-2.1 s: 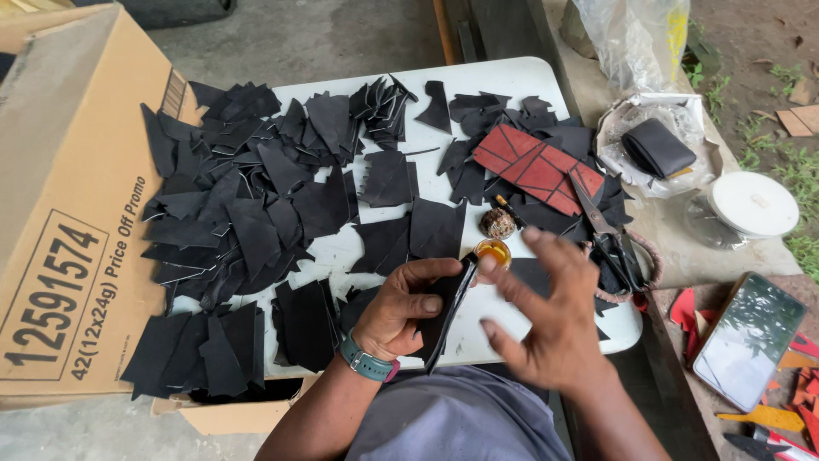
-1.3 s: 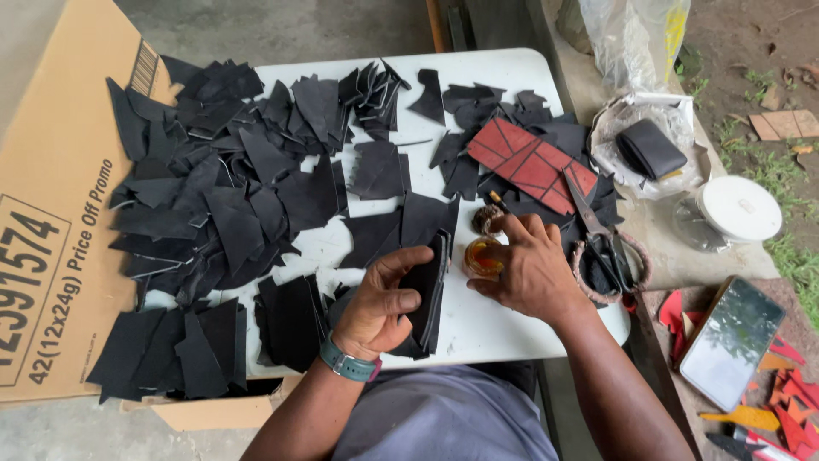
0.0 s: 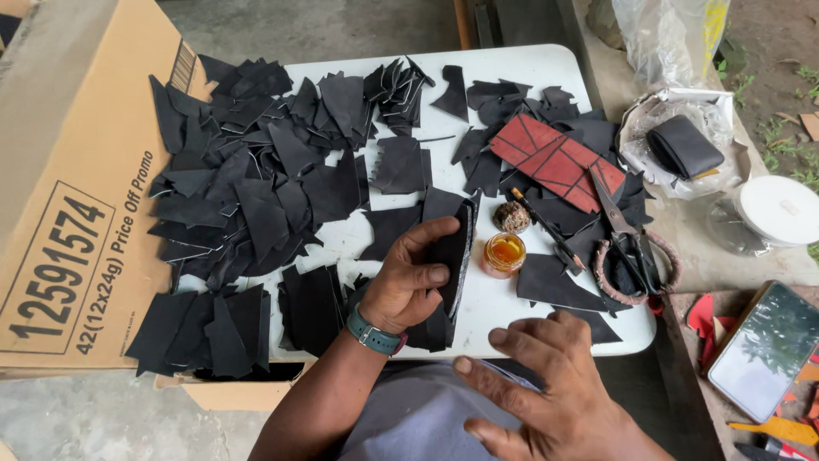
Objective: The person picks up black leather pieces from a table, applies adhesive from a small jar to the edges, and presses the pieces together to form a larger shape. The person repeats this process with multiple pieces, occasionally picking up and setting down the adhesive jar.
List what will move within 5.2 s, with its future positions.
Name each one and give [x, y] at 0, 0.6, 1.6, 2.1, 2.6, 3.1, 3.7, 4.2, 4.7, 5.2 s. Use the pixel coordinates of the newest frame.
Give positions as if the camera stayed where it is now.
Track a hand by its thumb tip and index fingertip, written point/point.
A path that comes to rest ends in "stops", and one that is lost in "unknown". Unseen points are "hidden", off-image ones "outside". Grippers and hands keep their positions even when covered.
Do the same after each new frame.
black leather piece: [453, 260] [456, 306] [453, 287] [453, 305] [274, 213] [22, 145] [13, 161] [4, 178] stops
left hand: [443, 276]/[455, 225] [435, 321]/[468, 267] [432, 302]/[460, 248] [429, 320]/[463, 269] [304, 223]/[298, 180] [42, 142]/[28, 115] [113, 163]/[78, 147] [337, 317]/[310, 258] [332, 316]/[320, 262] [328, 284]/[321, 268]
right hand: [463, 415]/[463, 358] [512, 312]/[520, 238] [461, 380]/[463, 322] [496, 321]/[506, 256] [544, 302]/[565, 253] [572, 228]/[583, 218] [523, 285]/[548, 235] [521, 299]/[541, 238] [511, 299]/[541, 241] [388, 297]/[397, 217]

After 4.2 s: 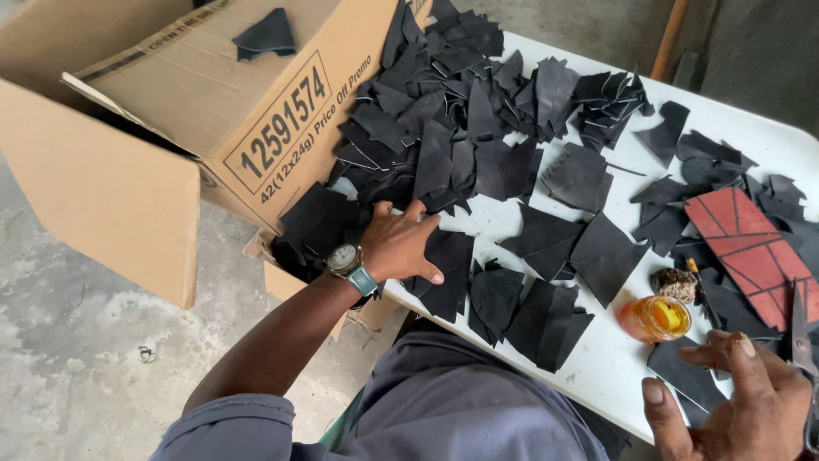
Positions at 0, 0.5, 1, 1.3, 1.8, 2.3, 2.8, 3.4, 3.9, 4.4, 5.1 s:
black leather piece: [445, 273] [445, 273] [449, 269] [451, 261] [447, 251] [398, 181] [254, 28] [231, 35] stops
left hand: [437, 284]/[437, 216] [433, 281]/[444, 225] [448, 251]/[449, 233] [447, 250]/[449, 232] [448, 250]/[447, 211] [381, 168]/[362, 107] [246, 17]/outside [423, 187]/[417, 143] [524, 325]/[539, 277] [498, 283]/[505, 266] [441, 236]/[446, 227]
right hand: [658, 375]/[745, 335] [652, 370]/[743, 337] [514, 297]/[569, 227] [465, 249]/[487, 191] [482, 252]/[515, 187] [538, 258]/[671, 184] [568, 271]/[687, 201] [601, 310]/[695, 261] [643, 356]/[673, 324] [609, 364]/[628, 317] [592, 364]/[607, 317]

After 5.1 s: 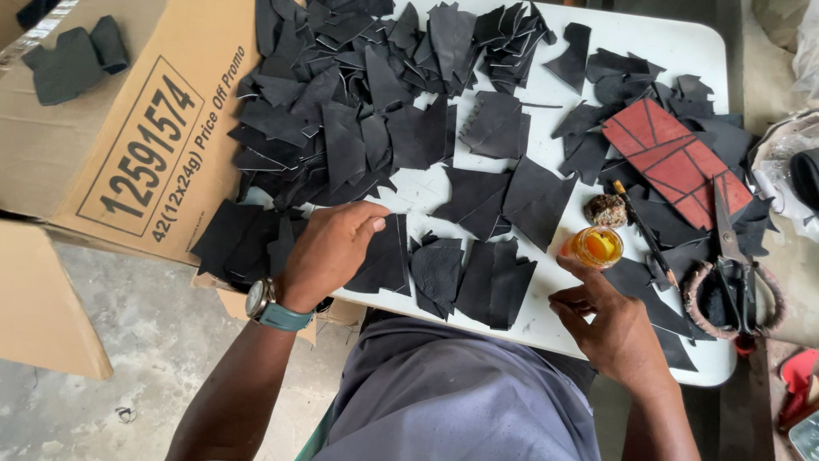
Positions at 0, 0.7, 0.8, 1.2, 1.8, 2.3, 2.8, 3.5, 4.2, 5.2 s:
small stack of black leather pieces: [436, 273] [436, 273] [436, 273] [436, 273] [451, 276] [441, 277] [453, 241] [540, 253] [551, 227] [546, 250]
left hand: [379, 220]/[384, 209] [410, 270]/[408, 228] [435, 278]/[433, 232] [444, 283]/[439, 243] [445, 285]/[435, 265] [430, 266]/[422, 260] [453, 221]/[452, 198] [509, 260]/[531, 201] [492, 208]/[521, 195] [527, 232]/[546, 198]
right hand: [557, 309]/[564, 260] [556, 310]/[560, 259] [552, 308]/[555, 259] [545, 311]/[548, 259] [526, 311]/[529, 260] [491, 298]/[500, 228] [473, 244]/[519, 171] [564, 253]/[619, 150] [598, 215]/[638, 157] [577, 231]/[611, 162]

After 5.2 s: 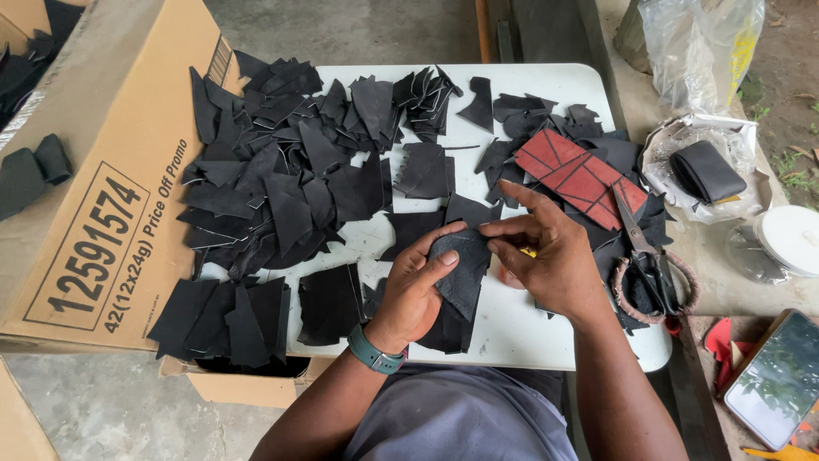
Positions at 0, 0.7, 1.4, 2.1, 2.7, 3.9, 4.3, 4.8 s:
small stack of black leather pieces: [462, 266] [439, 266] [454, 290] [463, 284] [468, 284] [464, 270] [470, 261] [472, 273]
left hand: [453, 256]/[465, 225] [442, 264]/[436, 226] [462, 317]/[459, 323] [457, 290]/[467, 253] [461, 290]/[477, 254] [454, 285]/[467, 236] [458, 286]/[468, 239] [455, 298]/[474, 250]
right hand: [494, 248]/[505, 187] [523, 279]/[524, 236] [514, 292]/[517, 266] [536, 321]/[539, 280] [500, 352]/[499, 275] [520, 304]/[522, 268] [502, 380]/[487, 312] [492, 343]/[485, 295]

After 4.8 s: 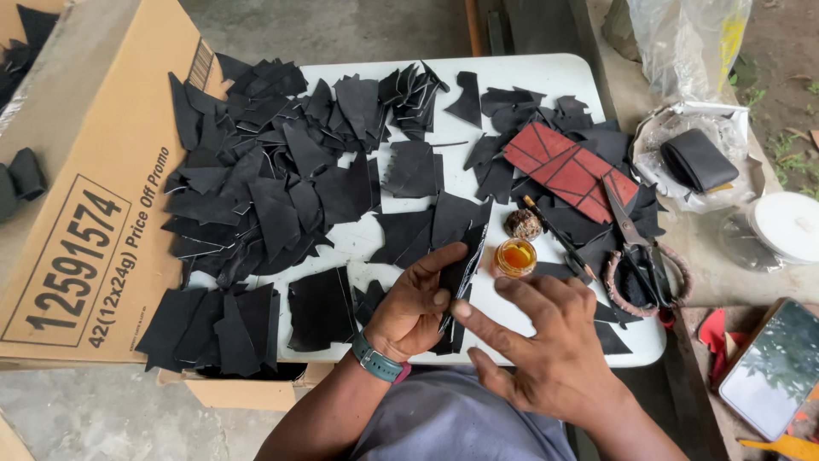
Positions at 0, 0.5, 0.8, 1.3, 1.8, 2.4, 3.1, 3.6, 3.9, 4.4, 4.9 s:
small stack of black leather pieces: [461, 271] [461, 304] [462, 301] [464, 285] [457, 278] [460, 314] [255, 260] [237, 269] [252, 273] [279, 288] [335, 296]
squarish black leather piece: [320, 307] [320, 307] [320, 307] [320, 307] [320, 307] [320, 307] [320, 307] [320, 307] [322, 296] [333, 265] [365, 204]
left hand: [444, 297]/[463, 249] [439, 319]/[470, 269] [440, 320]/[470, 271] [450, 306]/[471, 258] [443, 300]/[462, 250] [441, 329]/[468, 278] [272, 273]/[273, 234] [253, 279]/[251, 247] [266, 282]/[264, 253] [291, 295]/[290, 263] [345, 305]/[337, 274]
right hand: [481, 342]/[471, 294] [505, 327]/[502, 272] [509, 332]/[506, 259] [486, 370]/[472, 314] [472, 403]/[458, 348] [504, 324]/[504, 273] [396, 294]/[400, 214] [348, 305]/[329, 224] [346, 286]/[318, 215] [350, 258]/[341, 192] [395, 196]/[413, 131]

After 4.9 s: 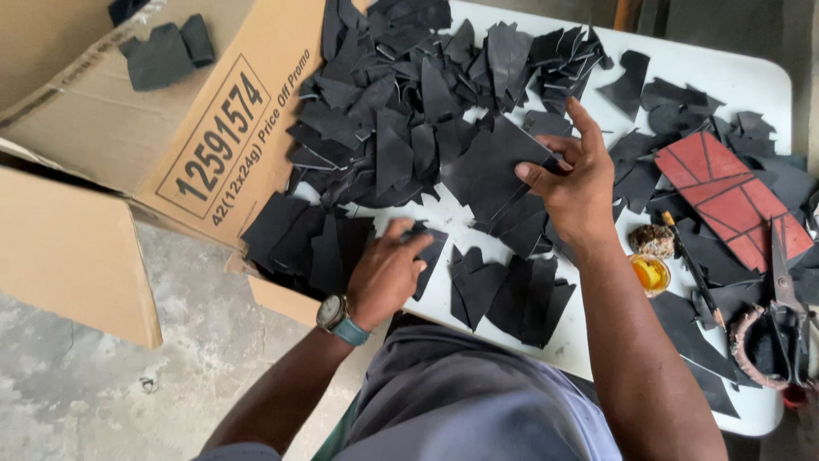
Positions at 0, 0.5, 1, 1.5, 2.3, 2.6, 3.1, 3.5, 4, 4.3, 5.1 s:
squarish black leather piece: [493, 170] [473, 193] [465, 200] [540, 169] [627, 370] [609, 358] stops
tapered black leather piece: [476, 289] [476, 289] [476, 289] [476, 289] [476, 289] [476, 289] [472, 288] [473, 275] [521, 255] [563, 252] [596, 253]
left hand: [426, 265]/[427, 232] [452, 203]/[432, 178] [436, 202]/[415, 182] [399, 248]/[390, 234] [465, 298]/[463, 252] [467, 294]/[472, 249] [465, 293]/[467, 248] [463, 266]/[472, 231] [510, 238]/[510, 211] [551, 260]/[553, 223] [586, 261]/[591, 199]
right hand: [520, 170]/[568, 101] [490, 189]/[532, 121] [479, 192]/[520, 129] [562, 163]/[624, 106] [642, 360]/[710, 299] [622, 344]/[699, 295] [629, 319]/[666, 276] [603, 305]/[622, 270] [634, 328]/[651, 283] [667, 335]/[698, 295] [638, 306]/[744, 242]

